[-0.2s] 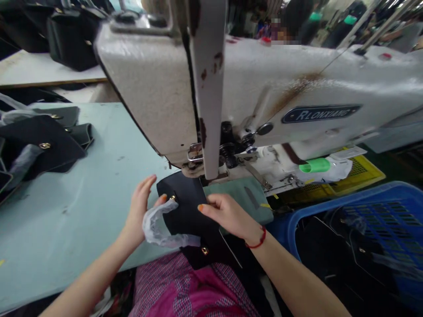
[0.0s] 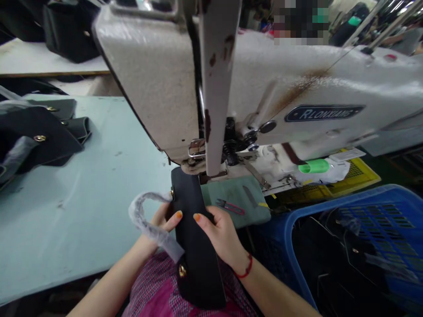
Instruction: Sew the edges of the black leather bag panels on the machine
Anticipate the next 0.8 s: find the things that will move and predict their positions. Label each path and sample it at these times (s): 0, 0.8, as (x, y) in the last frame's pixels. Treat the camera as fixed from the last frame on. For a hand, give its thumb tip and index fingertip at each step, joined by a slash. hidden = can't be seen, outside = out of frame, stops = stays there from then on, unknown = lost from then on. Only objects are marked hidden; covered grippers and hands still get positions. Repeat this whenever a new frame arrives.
black leather bag panel with wrapped handle: (195, 238) (190, 246)
right hand: (197, 216)/(198, 223) (204, 213)/(208, 231)

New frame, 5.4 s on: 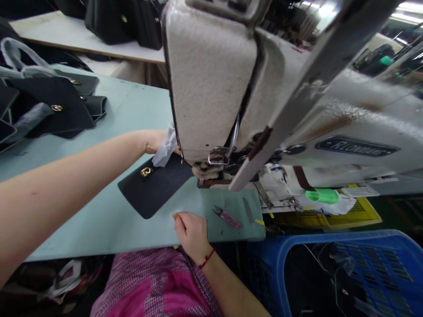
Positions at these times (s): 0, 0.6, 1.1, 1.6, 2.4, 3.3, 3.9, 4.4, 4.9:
black leather bag panel with wrapped handle: hidden hidden (174, 193) (176, 189) (179, 190) (181, 184) (181, 185) (186, 191) (186, 190)
right hand: (177, 218)/(173, 226) (182, 214)/(176, 218) (195, 183)/(201, 202) (196, 182)/(200, 201) (194, 185)/(195, 201) (194, 181)/(198, 200) (201, 185)/(203, 198) (208, 180)/(211, 190) (207, 180)/(213, 194)

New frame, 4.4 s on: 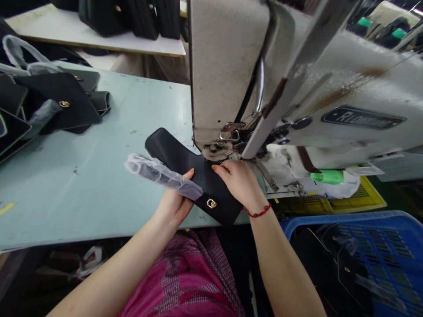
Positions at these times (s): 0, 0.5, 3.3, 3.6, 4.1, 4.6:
black leather bag panel with wrapped handle: (195, 178) (195, 177) (187, 173) (187, 173) (187, 173) (185, 164)
left hand: (194, 173)/(200, 165) (196, 174)/(199, 167) (195, 191)/(190, 202) (197, 190)/(191, 198) (198, 190)/(197, 199) (199, 176)/(198, 187)
right hand: (215, 166)/(218, 176) (214, 166)/(220, 180) (215, 194)/(205, 203) (209, 190)/(206, 208) (210, 188)/(206, 206) (210, 177)/(204, 191)

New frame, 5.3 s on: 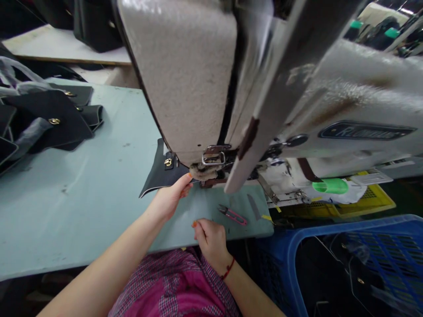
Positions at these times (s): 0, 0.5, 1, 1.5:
black leather bag panel with wrapped handle: (169, 167) (163, 184) (157, 200) (158, 198)
right hand: (197, 224)/(193, 233) (198, 226)/(194, 234) (221, 205)/(213, 201) (192, 187)/(202, 206)

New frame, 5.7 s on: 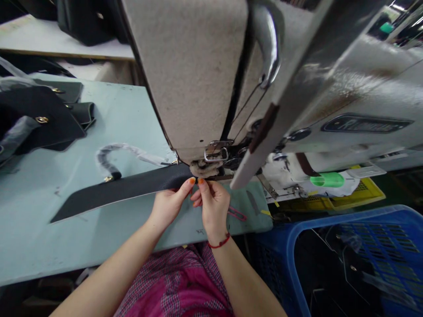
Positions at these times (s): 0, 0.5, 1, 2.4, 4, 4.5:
black leather bag panel with wrapped handle: (129, 187) (129, 185) hidden (129, 185) (151, 241) (201, 247)
right hand: (202, 178)/(196, 193) (201, 176)/(198, 191) (206, 188)/(198, 200) (194, 220)/(195, 230) (188, 182)/(195, 201) (195, 186)/(205, 201)

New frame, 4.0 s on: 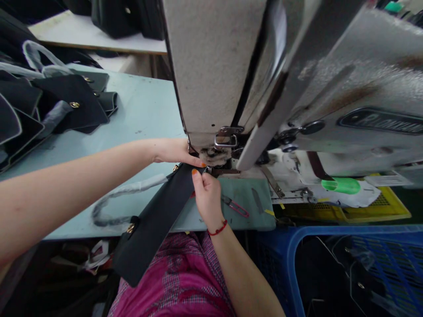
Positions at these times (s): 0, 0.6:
black leather bag panel with wrapped handle: (159, 220) (203, 233)
left hand: (200, 161)/(205, 147) (207, 168)/(208, 160)
right hand: (196, 172)/(201, 191) (202, 176)/(210, 192)

